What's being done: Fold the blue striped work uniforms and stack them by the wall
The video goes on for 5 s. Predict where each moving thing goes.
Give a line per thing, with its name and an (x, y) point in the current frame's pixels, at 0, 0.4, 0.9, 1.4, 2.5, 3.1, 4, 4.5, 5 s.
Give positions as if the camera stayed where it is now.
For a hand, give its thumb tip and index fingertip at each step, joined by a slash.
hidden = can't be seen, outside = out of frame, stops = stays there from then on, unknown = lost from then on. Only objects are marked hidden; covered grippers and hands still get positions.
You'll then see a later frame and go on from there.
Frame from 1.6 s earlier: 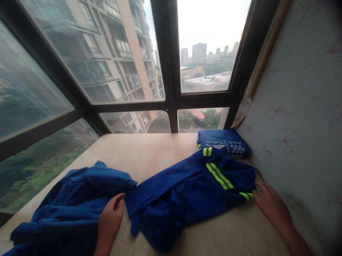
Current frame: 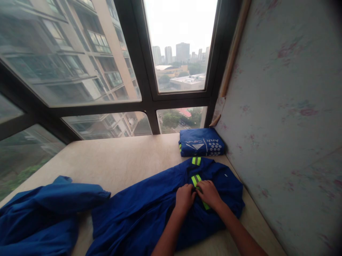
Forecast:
blue work jacket with neon stripes: (168, 206) (168, 209) (168, 210) (167, 211) (173, 224) (171, 222) (171, 219) stops
left hand: (194, 193)/(193, 191) (192, 192)/(194, 192) (192, 194)/(194, 193) (191, 194)/(195, 193) (162, 221)/(166, 213) (157, 208)/(162, 194) (176, 208)/(181, 207) stops
right hand: (198, 189)/(196, 189) (198, 191)/(195, 193) (198, 194)/(194, 193) (197, 193)/(195, 193) (213, 226)/(207, 225) (179, 215)/(173, 216) (182, 205)/(178, 207) stops

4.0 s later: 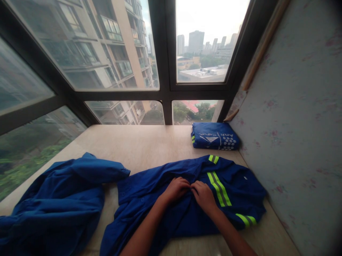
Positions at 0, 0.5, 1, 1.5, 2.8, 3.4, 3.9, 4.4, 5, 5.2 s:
left hand: (188, 191)/(192, 190) (188, 188)/(191, 189) (186, 189)/(189, 190) (186, 191)/(189, 189) (183, 187)/(186, 187) (169, 179)/(172, 178) (170, 190)/(178, 186) (173, 192)/(177, 192) stops
right hand: (193, 189)/(190, 190) (194, 188)/(192, 189) (193, 189)/(190, 189) (191, 189)/(187, 189) (189, 193)/(188, 193) (191, 189)/(189, 191) (180, 191)/(177, 192) (179, 190)/(176, 190) (177, 193)/(176, 192) (179, 193)/(176, 194)

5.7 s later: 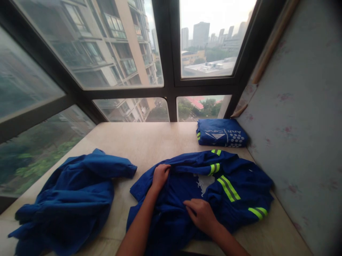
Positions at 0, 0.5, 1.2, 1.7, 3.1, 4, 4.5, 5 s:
left hand: (169, 169)/(173, 166) (160, 191)/(166, 189) (163, 199)/(167, 197) (165, 197)/(168, 196) (167, 199)/(169, 197) (166, 198)/(168, 198) (158, 187)/(161, 187) (158, 165)/(161, 164)
right hand: (188, 208)/(184, 208) (171, 199)/(170, 196) (168, 199)/(167, 197) (170, 195)/(169, 194) (169, 199)/(169, 199) (169, 202)/(170, 201) (175, 215)/(169, 215) (183, 201)/(176, 200)

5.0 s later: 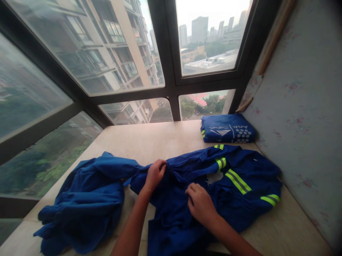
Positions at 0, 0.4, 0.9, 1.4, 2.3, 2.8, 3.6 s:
left hand: (164, 165)/(167, 163) (155, 181)/(156, 178) (162, 198)/(161, 198) (176, 193)/(175, 191) (175, 191)/(174, 199) (174, 192)/(175, 200) (156, 188)/(156, 187)
right hand: (191, 199)/(184, 198) (172, 201)/(163, 193) (173, 195)/(167, 195) (180, 189)/(180, 188) (178, 193)/(177, 196) (180, 191)/(179, 196) (186, 193)/(186, 198)

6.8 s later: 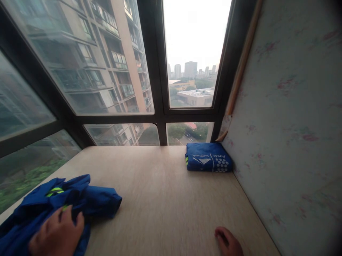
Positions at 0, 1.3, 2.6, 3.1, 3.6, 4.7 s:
blue work jacket with neon stripes: (51, 210) (41, 229) stops
blue work jacket with neon stripes and white logo: (208, 156) (206, 153) (179, 225) (191, 219) (191, 219) (175, 224)
left hand: (87, 209)/(80, 212) (160, 221)/(161, 229) (150, 240)/(146, 235) unknown
right hand: (218, 236)/(215, 235) (211, 147)/(209, 141) outside/(184, 245) (219, 171)/(219, 167) (201, 224)/(201, 217) (205, 224)/(200, 219)

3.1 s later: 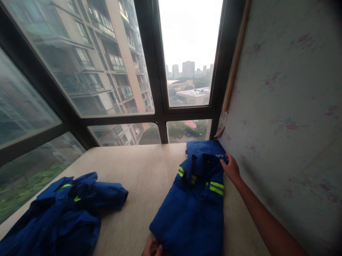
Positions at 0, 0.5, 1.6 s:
blue work jacket with neon stripes and white logo: (192, 206) (192, 208) (178, 212)
right hand: (216, 163)/(217, 160) (201, 212)/(202, 206) (205, 212)/(201, 208)

